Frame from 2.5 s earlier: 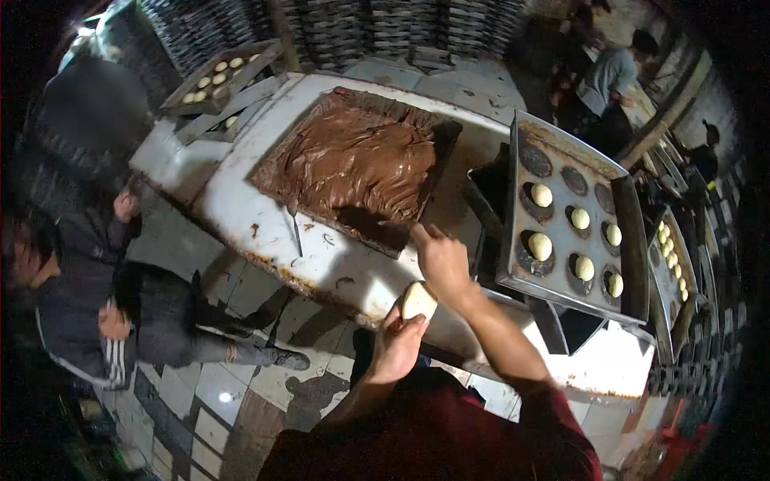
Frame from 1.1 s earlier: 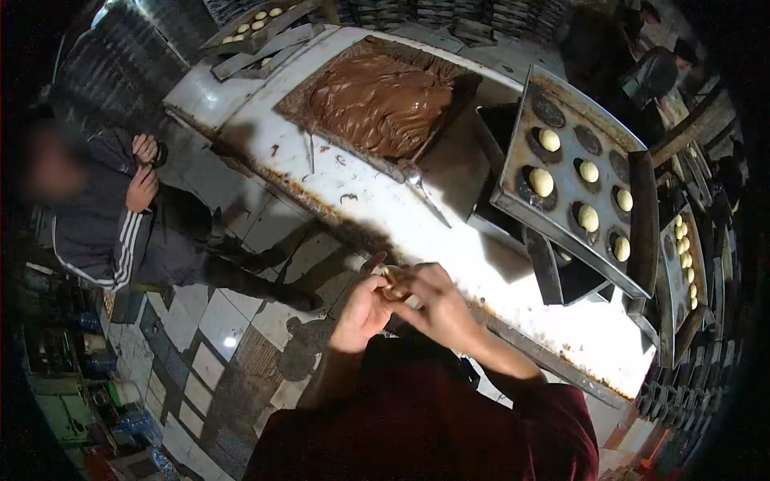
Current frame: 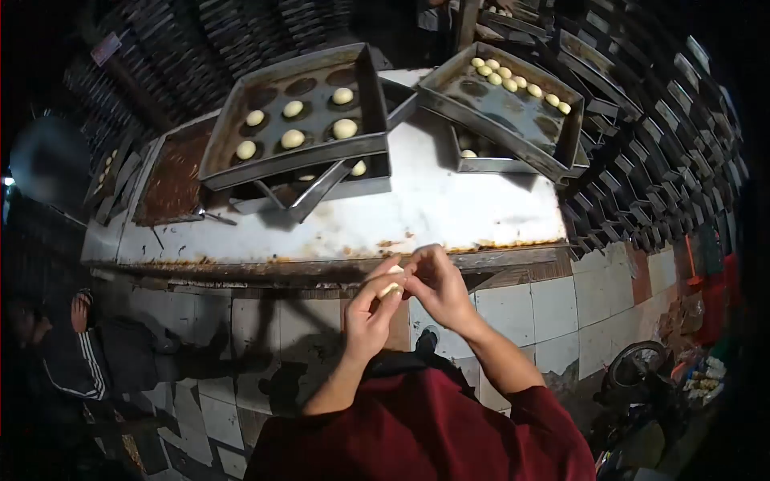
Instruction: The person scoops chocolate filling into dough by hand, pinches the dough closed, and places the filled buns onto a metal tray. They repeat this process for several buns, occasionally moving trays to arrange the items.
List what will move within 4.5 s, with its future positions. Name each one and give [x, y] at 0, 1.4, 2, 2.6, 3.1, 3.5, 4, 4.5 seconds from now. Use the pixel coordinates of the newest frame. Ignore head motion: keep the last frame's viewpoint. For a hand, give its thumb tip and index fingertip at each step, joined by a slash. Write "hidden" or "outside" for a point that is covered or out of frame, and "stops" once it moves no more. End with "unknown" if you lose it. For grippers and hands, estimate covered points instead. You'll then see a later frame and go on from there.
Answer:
pale dough ball: [392, 281] [301, 72] [327, 73] [342, 75] stops
pale dough ball: [564, 107] [564, 107] [564, 107] [559, 92] [551, 70] [258, 359] [214, 305] [186, 253]
left hand: [397, 290]/[400, 274] [214, 123]/[272, 105] [233, 217]/[276, 213] [376, 267]/[389, 275] [358, 276]/[362, 272] [248, 347]/[263, 332] [211, 307]/[212, 295] [187, 251]/[188, 249]
right hand: [404, 275]/[406, 272] [281, 77]/[284, 60] [319, 80]/[341, 67] [552, 92]/[555, 90] [556, 77]/[558, 70] [278, 382]/[262, 370] [202, 228]/[201, 211] [207, 220]/[197, 204]

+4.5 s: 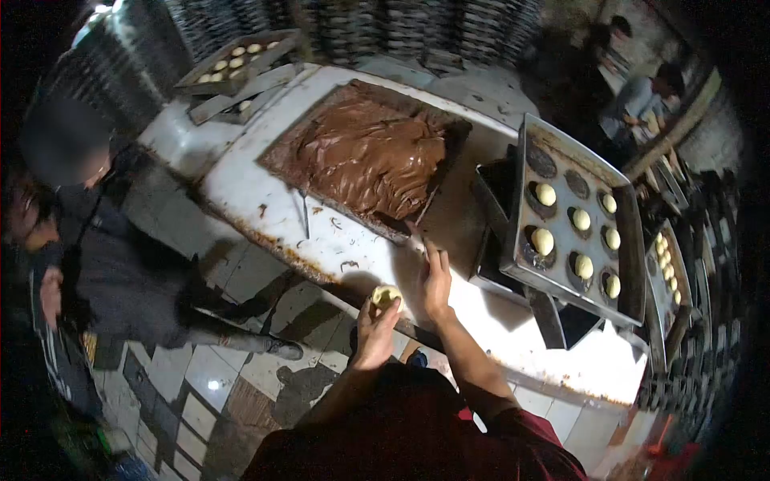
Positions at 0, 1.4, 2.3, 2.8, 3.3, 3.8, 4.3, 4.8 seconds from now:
metal spoon: [419, 238] [400, 222] [424, 248] [428, 267] stops
pale dough ball: [385, 298] [359, 268] [328, 222] [429, 342] [430, 423] outside outside outside
left hand: [394, 300]/[387, 290] [355, 277]/[361, 268] [311, 239]/[320, 201] [416, 335]/[430, 320] [434, 420]/[434, 399] outside/[471, 465] outside outside/[554, 477]
right hand: [426, 265]/[429, 240] [412, 227]/[413, 219] [426, 277]/[425, 245] [437, 320]/[430, 328] [445, 433]/[446, 423] outside/[485, 480] outside outside

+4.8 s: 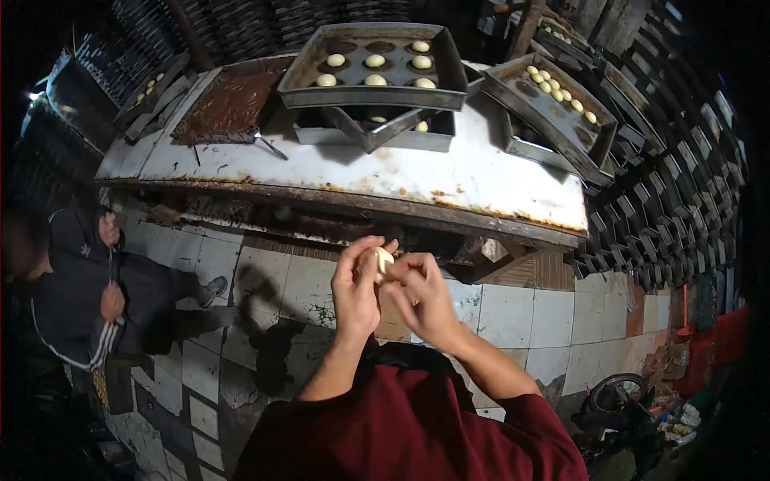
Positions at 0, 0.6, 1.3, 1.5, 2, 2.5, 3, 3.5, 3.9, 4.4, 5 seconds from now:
metal spoon: [268, 144] [268, 144] [268, 144] [268, 144] [268, 144] [268, 144] [268, 144] [268, 144] [268, 144] [268, 144] [241, 115]
pale dough ball: [381, 261] [357, 195] [407, 156] [382, 146] outside [382, 43] stops
pale dough ball: [591, 117] [591, 117] [591, 117] [591, 117] [591, 117] [591, 117] [590, 115] [588, 114] [389, 162] [247, 223] [236, 144]
left hand: [378, 257]/[384, 245] [344, 182]/[351, 174] [395, 140]/[404, 128] [361, 130]/[372, 125] [278, 103]/[325, 100] [266, 124]/[304, 117] [403, 132]/[429, 118] [454, 173]/[458, 176] [369, 157]/[396, 156] [230, 232]/[240, 219] [236, 151]/[240, 138]
right hand: [388, 286]/[393, 271] [359, 205]/[359, 189] [410, 141]/[414, 128] [385, 140]/[386, 118] outside [372, 25]/[382, 26] [520, 59]/[519, 55] [587, 110]/[588, 109] [405, 173]/[409, 160] [235, 173]/[243, 176] [239, 116]/[234, 107]

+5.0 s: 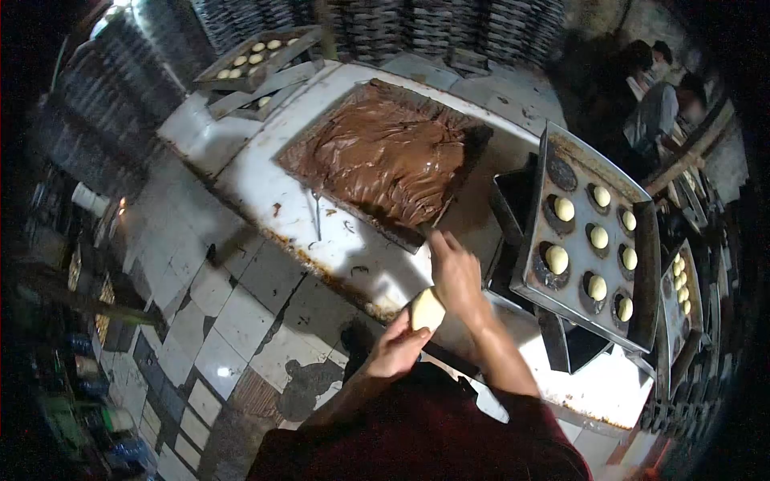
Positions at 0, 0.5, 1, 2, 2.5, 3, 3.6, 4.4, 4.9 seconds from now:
metal spoon: [428, 234] [414, 220] [433, 255] [432, 277] stops
pale dough ball: [426, 311] [367, 250] [335, 189] [367, 392] [427, 456] outside outside [561, 418] [603, 390]
left hand: [427, 333]/[429, 296] [348, 238]/[369, 238] [313, 192]/[336, 177] [366, 398]/[366, 377] [426, 471]/[434, 459] outside outside [582, 432]/[590, 415] [617, 398]/[619, 379]
right hand: [436, 256]/[432, 233] [424, 221]/[423, 220] [428, 284]/[433, 254] [382, 405]/[379, 392] [431, 477]/[436, 469] outside outside [575, 437]/[578, 434] [623, 401]/[629, 388]

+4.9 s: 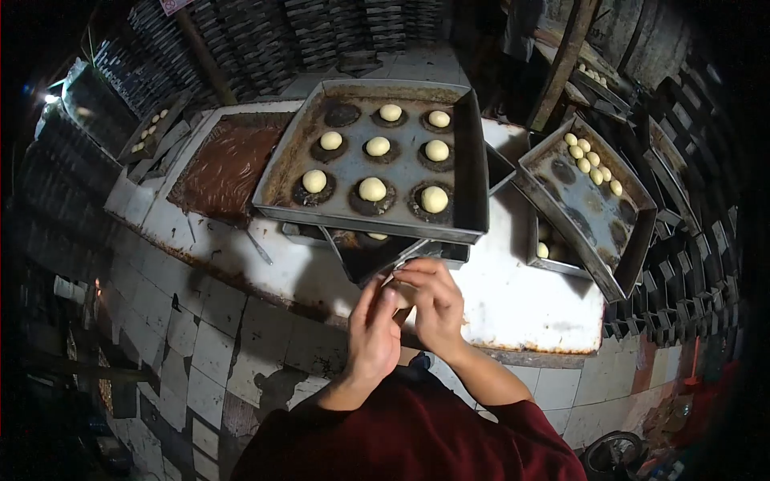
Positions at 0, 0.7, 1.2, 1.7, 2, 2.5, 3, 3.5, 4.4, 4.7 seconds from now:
metal spoon: [256, 244] [256, 244] [256, 244] [256, 244] [256, 244] [256, 244] [256, 244] [231, 224] [203, 215] [243, 233]
pale dough ball: [401, 292] [356, 164] [338, 114] stops
pale dough ball: [596, 176] [596, 176] [596, 176] [596, 176] [596, 175] [522, 214] [252, 370] [223, 274] [184, 219] [181, 219]
left hand: [386, 291]/[391, 269] [239, 236]/[272, 232] [239, 255]/[273, 249] [449, 259]/[468, 276] [528, 246]/[550, 254] [360, 331]/[403, 299] [250, 359]/[260, 350] [225, 273]/[222, 263] [179, 219]/[188, 215] [166, 225]/[178, 215]
right hand: [400, 294]/[401, 275] [330, 63]/[343, 66] [316, 97]/[335, 99] [606, 177]/[611, 182] [599, 173]/[605, 181] [511, 243]/[528, 230] [211, 338]/[218, 333] [234, 240]/[228, 229] [195, 219]/[192, 213] [240, 246]/[234, 224]

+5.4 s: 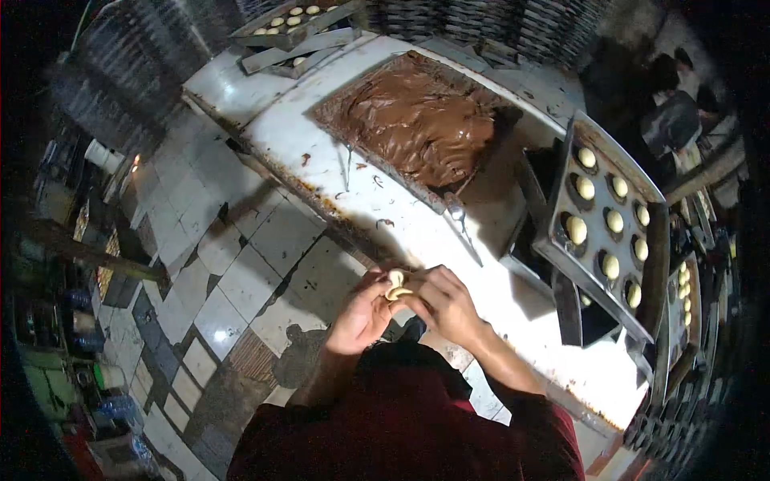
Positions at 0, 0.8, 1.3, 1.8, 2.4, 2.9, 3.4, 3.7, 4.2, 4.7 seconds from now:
pale dough ball: [396, 286] [494, 412] [574, 444] [610, 390] [639, 411] [686, 396] [664, 303] stops
left hand: [386, 281]/[396, 266] [495, 412]/[504, 395] [582, 447]/[591, 436] [617, 384]/[623, 377] [647, 416]/[651, 411] [666, 422]/[660, 411] [650, 365]/[648, 367] [654, 363]/[649, 369] [636, 377]/[634, 381] [545, 419]/[550, 416]
right hand: [410, 301]/[412, 289] [494, 436]/[507, 427] [575, 458]/[581, 455] [608, 405]/[617, 401] [643, 416]/[648, 414] [685, 402]/[693, 393] [677, 295]/[676, 294] [675, 299]/[674, 297] [681, 338]/[684, 340] [566, 454]/[572, 445]

